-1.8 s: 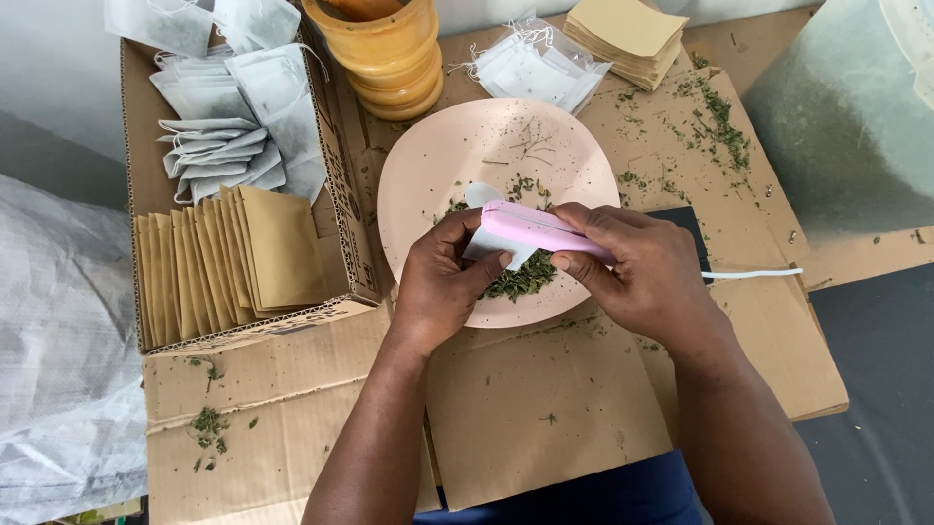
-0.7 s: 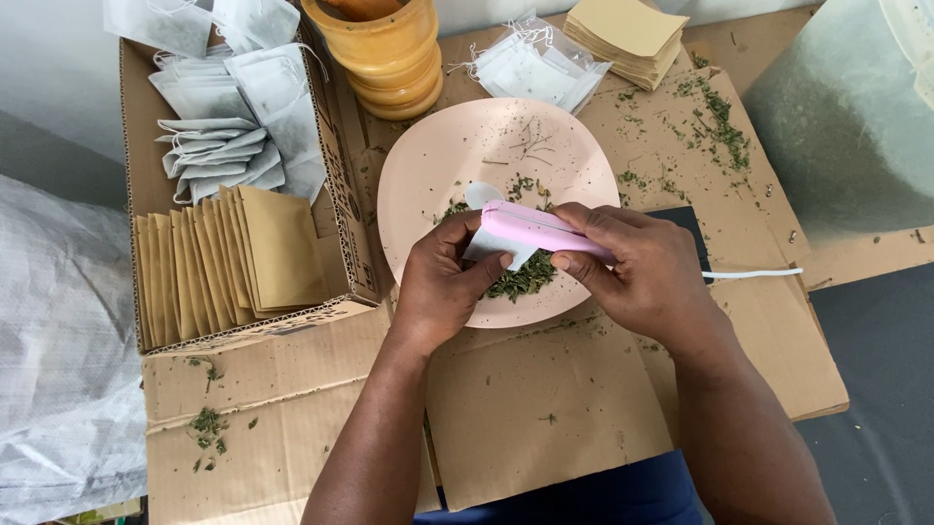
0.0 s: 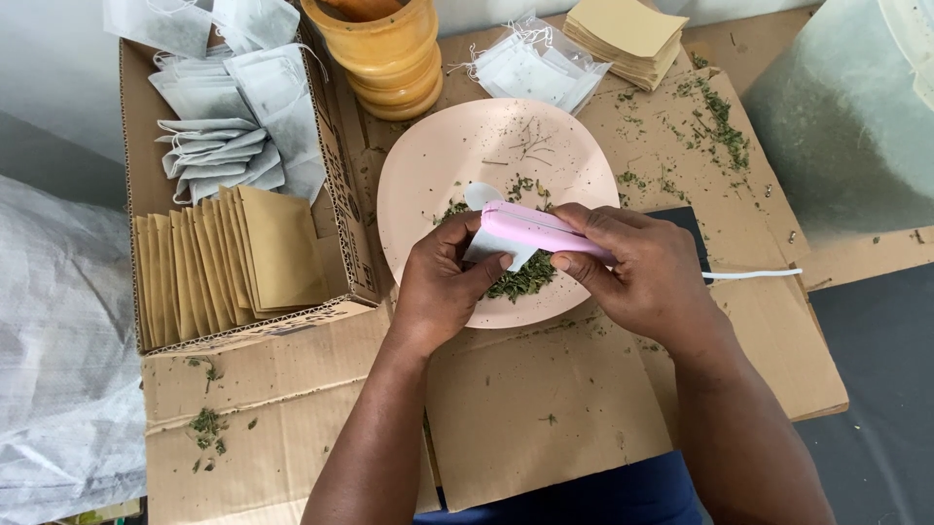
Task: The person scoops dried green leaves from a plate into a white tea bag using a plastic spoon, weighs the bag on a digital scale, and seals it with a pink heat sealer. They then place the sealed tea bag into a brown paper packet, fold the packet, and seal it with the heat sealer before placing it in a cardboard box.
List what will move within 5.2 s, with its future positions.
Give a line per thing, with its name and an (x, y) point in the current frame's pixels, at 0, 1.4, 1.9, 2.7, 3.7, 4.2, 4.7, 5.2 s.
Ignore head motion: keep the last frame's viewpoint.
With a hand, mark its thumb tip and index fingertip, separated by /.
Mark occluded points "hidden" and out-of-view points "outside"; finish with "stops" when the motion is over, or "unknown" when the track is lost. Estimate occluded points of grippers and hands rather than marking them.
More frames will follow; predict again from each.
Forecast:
pink heat sealer: (547, 232) (548, 231) (548, 232) (548, 233) (549, 233) (548, 233) (574, 210) (663, 152)
filled white tea bag: (501, 245) (501, 244) (501, 245) (501, 246) (502, 246) (502, 246) (504, 242) (484, 235)
left hand: (508, 257)/(504, 222) (510, 258)/(506, 225) (510, 258)/(504, 224) (510, 254)/(507, 219) (511, 259)/(505, 225) (511, 261)/(507, 226) (511, 260)/(508, 225) (495, 260)/(483, 219)
right hand: (557, 251)/(550, 208) (556, 252)/(549, 209) (557, 251)/(550, 208) (558, 253)/(551, 209) (558, 251)/(553, 208) (558, 250)/(553, 207) (573, 242)/(576, 180) (662, 176)/(677, 135)

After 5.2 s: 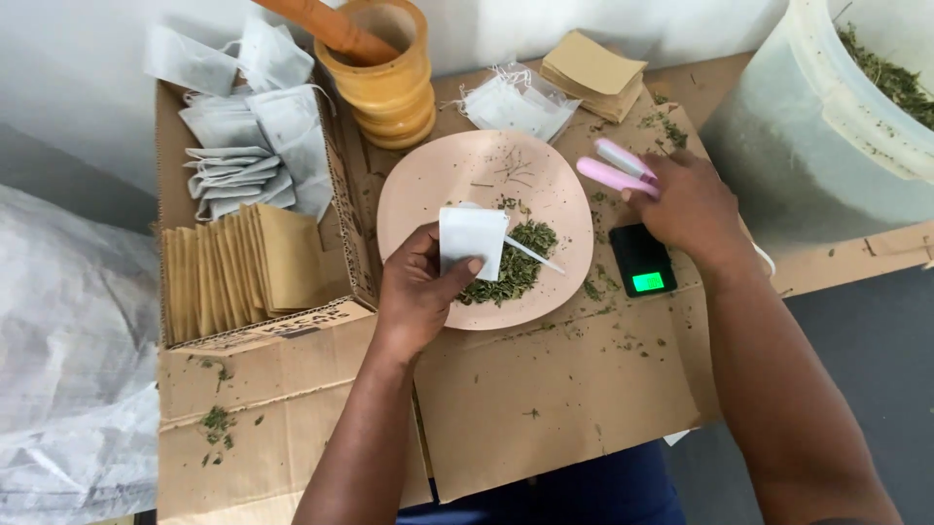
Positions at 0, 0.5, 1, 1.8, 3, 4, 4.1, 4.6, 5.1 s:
pink heat sealer: (630, 175) (652, 187) stops
filled white tea bag: (471, 242) (454, 314) (459, 345) (463, 341) (462, 328) stops
brown paper packet: (594, 63) (594, 63) (594, 63) (594, 63) (590, 62) (504, 186) (498, 200) (493, 209) (489, 216)
left hand: (482, 264)/(472, 230) (468, 330)/(448, 295) (476, 358)/(461, 325) (442, 333)/(431, 307) (467, 200)/(463, 177) (500, 213)/(468, 153) (504, 218)/(485, 173) (494, 214)/(484, 197) (500, 226)/(489, 201)
right hand: (629, 194)/(641, 159) (588, 244)/(580, 213) (484, 325)/(476, 284) (502, 308)/(485, 280) (628, 100)/(607, 88) (531, 183)/(525, 163) (510, 201)/(510, 177) (508, 215)/(514, 186) (510, 221)/(514, 190)

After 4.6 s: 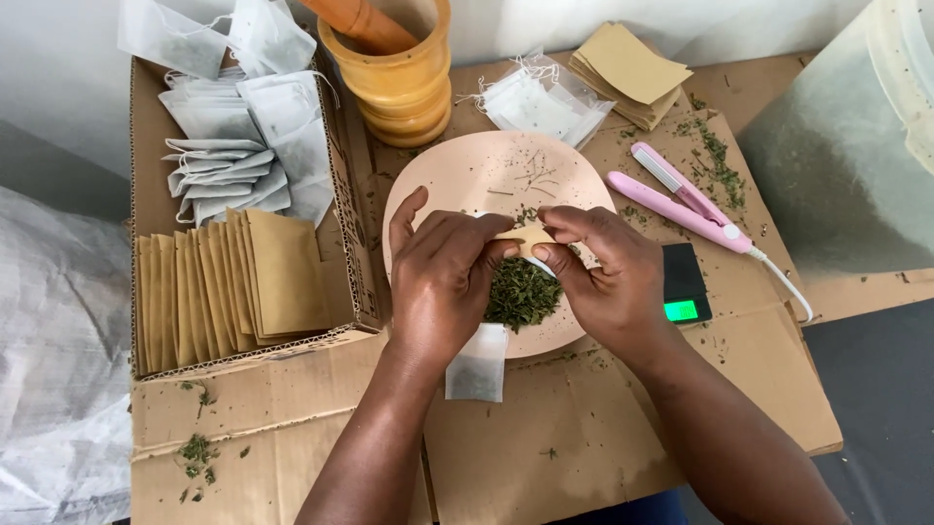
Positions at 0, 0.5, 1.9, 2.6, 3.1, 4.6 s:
left hand: (522, 242)/(512, 223) (527, 255)/(518, 228) (522, 250)/(513, 231) (504, 242)/(498, 215) (492, 234)/(498, 233) (429, 235)/(470, 200)
right hand: (537, 242)/(548, 211) (538, 249)/(547, 215) (524, 252)/(542, 244) (548, 238)/(557, 250) (522, 263)/(521, 246) (548, 242)/(532, 241)

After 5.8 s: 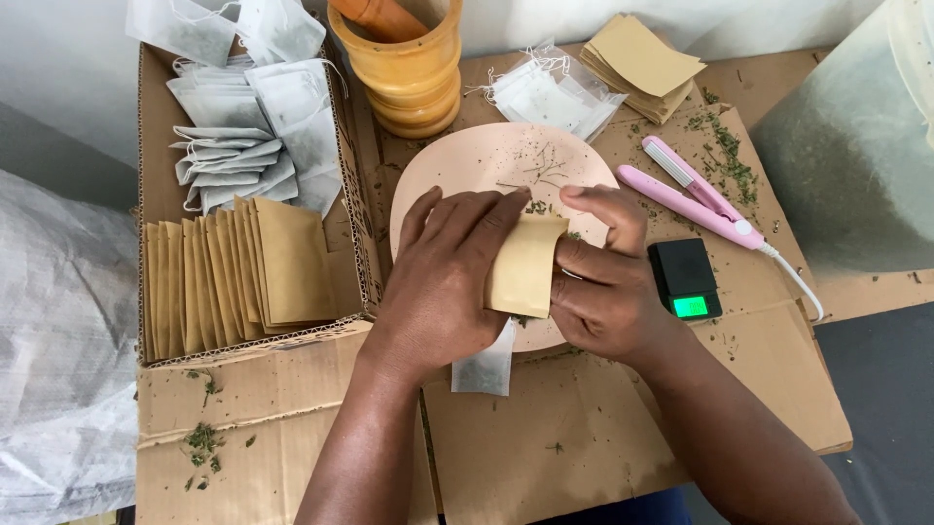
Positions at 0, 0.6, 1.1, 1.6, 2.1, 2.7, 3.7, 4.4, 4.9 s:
filled white tea bag: (483, 362) (483, 362) (483, 362) (483, 362) (477, 363) (547, 331) (557, 305) (557, 315) (553, 323)
brown paper packet: (518, 265) (529, 279) (509, 361) (406, 456) (403, 451) (470, 379) (493, 316) (495, 318) (503, 317)
left hand: (497, 295)/(524, 194) (509, 302)/(545, 215) (513, 408)/(532, 293) (428, 495)/(411, 392) (416, 493)/(403, 392) (484, 414)/(451, 329) (521, 356)/(462, 270) (531, 363)/(467, 269) (531, 367)/(476, 267)
right hand: (550, 263)/(539, 280) (561, 276)/(574, 318) (537, 361)/(551, 405) (520, 345)/(503, 311) (474, 334)/(476, 316) (580, 296)/(579, 285) (590, 280)/(585, 274) (585, 289)/(578, 285) (570, 313)/(578, 296)

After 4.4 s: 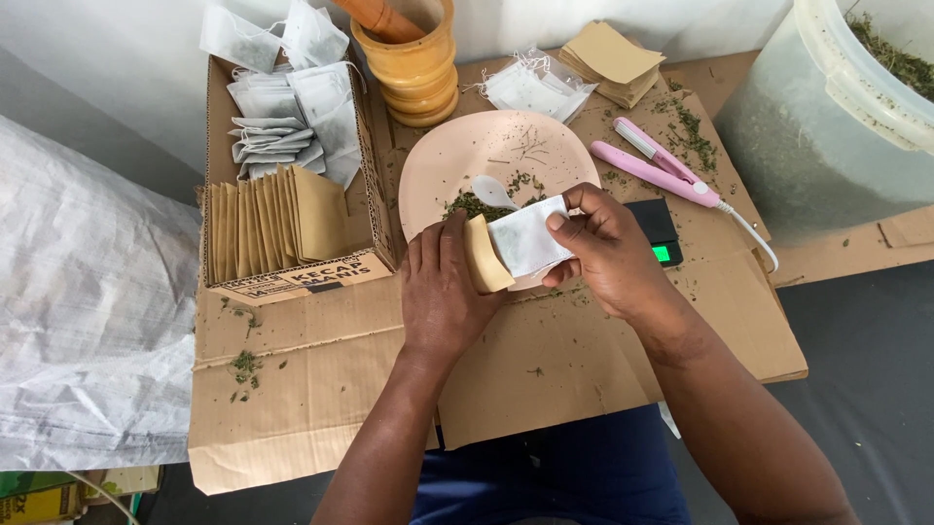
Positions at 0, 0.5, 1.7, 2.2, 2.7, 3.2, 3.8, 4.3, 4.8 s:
brown paper packet: (485, 255) (491, 256) (507, 274) (516, 285) (511, 252) (492, 228) (465, 202) (473, 204) (474, 214)
left hand: (516, 296)/(461, 213) (516, 300)/(468, 212) (513, 314)/(526, 229) (516, 318)/(561, 239) (483, 257)/(513, 228) (423, 213)/(458, 175) (437, 174)/(435, 149) (448, 186)/(444, 162) (460, 189)/(455, 159)
right hand: (549, 214)/(547, 217) (537, 233)/(545, 222) (541, 273)/(535, 278) (529, 288)/(545, 290) (530, 270)/(552, 273) (512, 255)/(519, 265) (534, 231)/(508, 220) (511, 233)/(496, 224) (506, 242)/(493, 240)

